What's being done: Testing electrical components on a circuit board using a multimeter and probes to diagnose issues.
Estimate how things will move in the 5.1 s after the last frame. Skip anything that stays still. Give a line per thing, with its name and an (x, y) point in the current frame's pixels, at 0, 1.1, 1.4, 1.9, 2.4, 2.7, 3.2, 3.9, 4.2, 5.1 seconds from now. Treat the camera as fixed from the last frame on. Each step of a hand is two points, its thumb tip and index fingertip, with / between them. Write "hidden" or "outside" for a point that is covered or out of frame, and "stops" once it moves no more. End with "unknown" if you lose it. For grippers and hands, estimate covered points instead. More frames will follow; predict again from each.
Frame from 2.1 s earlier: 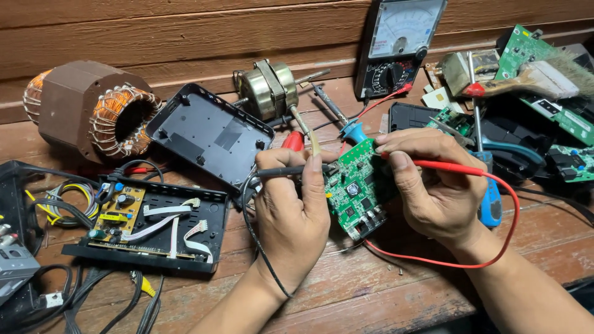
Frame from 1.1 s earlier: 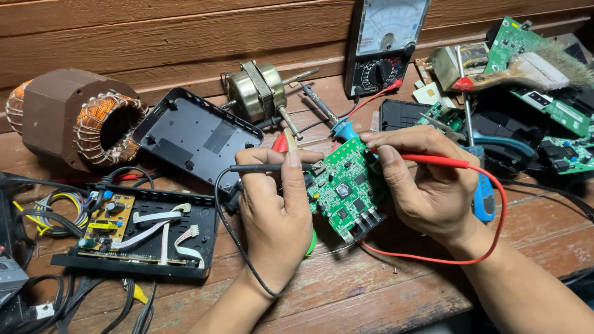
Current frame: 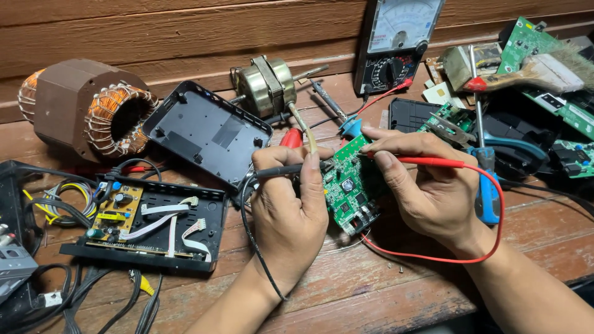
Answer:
small green circuit board: (350, 186) (350, 182) stops
black multimeter probe: (283, 170) (285, 165) (277, 164) (269, 168) stops
red multimeter probe: (421, 161) (414, 156) (427, 163) (422, 168) (424, 175) stops
left hand: (310, 159)/(307, 161) (309, 155)/(303, 159) (301, 154)/(295, 158) (295, 154)/(288, 163) stops
right hand: (382, 153)/(376, 151) (377, 150)/(368, 147) (386, 153)/(379, 144) (376, 157)/(372, 142) (378, 163)/(373, 151) stops

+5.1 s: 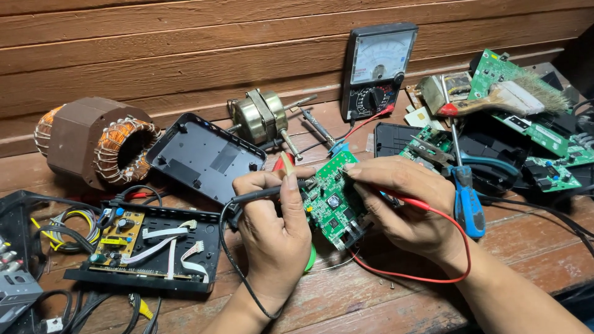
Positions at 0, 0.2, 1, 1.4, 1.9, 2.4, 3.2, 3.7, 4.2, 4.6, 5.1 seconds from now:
black multimeter probe: (263, 193) (263, 193) (263, 193) (263, 194) (263, 193) (263, 193) (279, 199) (281, 200) (284, 203) stops
red multimeter probe: (401, 199) (401, 199) (402, 198) (401, 199) (400, 198) (401, 198) (392, 188) (395, 186) (393, 188) (391, 187) (388, 187)
left hand: (288, 182)/(280, 186) (288, 182)/(280, 186) (288, 181)/(280, 187) (286, 182)/(279, 186) (288, 182)/(280, 188) (288, 182)/(280, 188) (300, 185)/(290, 183) (302, 186)/(292, 182) (304, 189)/(294, 187) (306, 189)/(294, 187) (306, 188)/(296, 181)

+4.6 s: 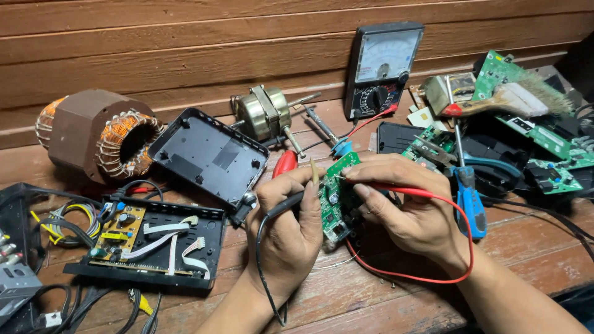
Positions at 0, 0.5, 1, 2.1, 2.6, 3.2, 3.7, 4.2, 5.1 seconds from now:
black multimeter probe: (290, 202) (291, 200) (291, 201) (289, 199) (273, 183) (283, 196) (284, 197) (285, 196) (278, 189)
left hand: (311, 190)/(299, 187) (312, 189)/(301, 181) (313, 190)/(302, 183) (310, 188)/(299, 183) (298, 174)/(295, 177) (307, 185)/(300, 186) (308, 186)/(299, 186) (309, 185)/(299, 182) (303, 179)/(301, 181)
right hand: (360, 187)/(350, 178) (361, 185)/(349, 177) (361, 185)/(349, 177) (360, 184)/(351, 176) (367, 176)/(357, 169) (363, 186)/(353, 176) stops

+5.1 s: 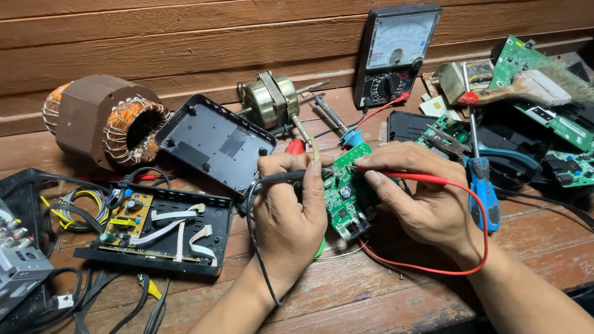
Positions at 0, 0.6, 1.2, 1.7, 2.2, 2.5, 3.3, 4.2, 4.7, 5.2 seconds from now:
red multimeter probe: (408, 176) (407, 175) (407, 174) (408, 172) (421, 165) (421, 165) (415, 168) (416, 171) (412, 172) (411, 172)
left hand: (312, 166)/(310, 169) (318, 168)/(310, 167) (319, 169)/(311, 166) (317, 168)/(308, 168) (308, 159)/(299, 164) (307, 159)/(298, 162) (314, 168)/(310, 166) stops
right hand: (371, 173)/(362, 165) (370, 172)/(361, 165) (370, 172)/(361, 166) (371, 170)/(361, 163) (384, 161)/(375, 152) (384, 159)/(376, 151) (379, 163)/(370, 156) (378, 166)/(370, 159) (374, 167)/(367, 160) (373, 167)/(366, 161)

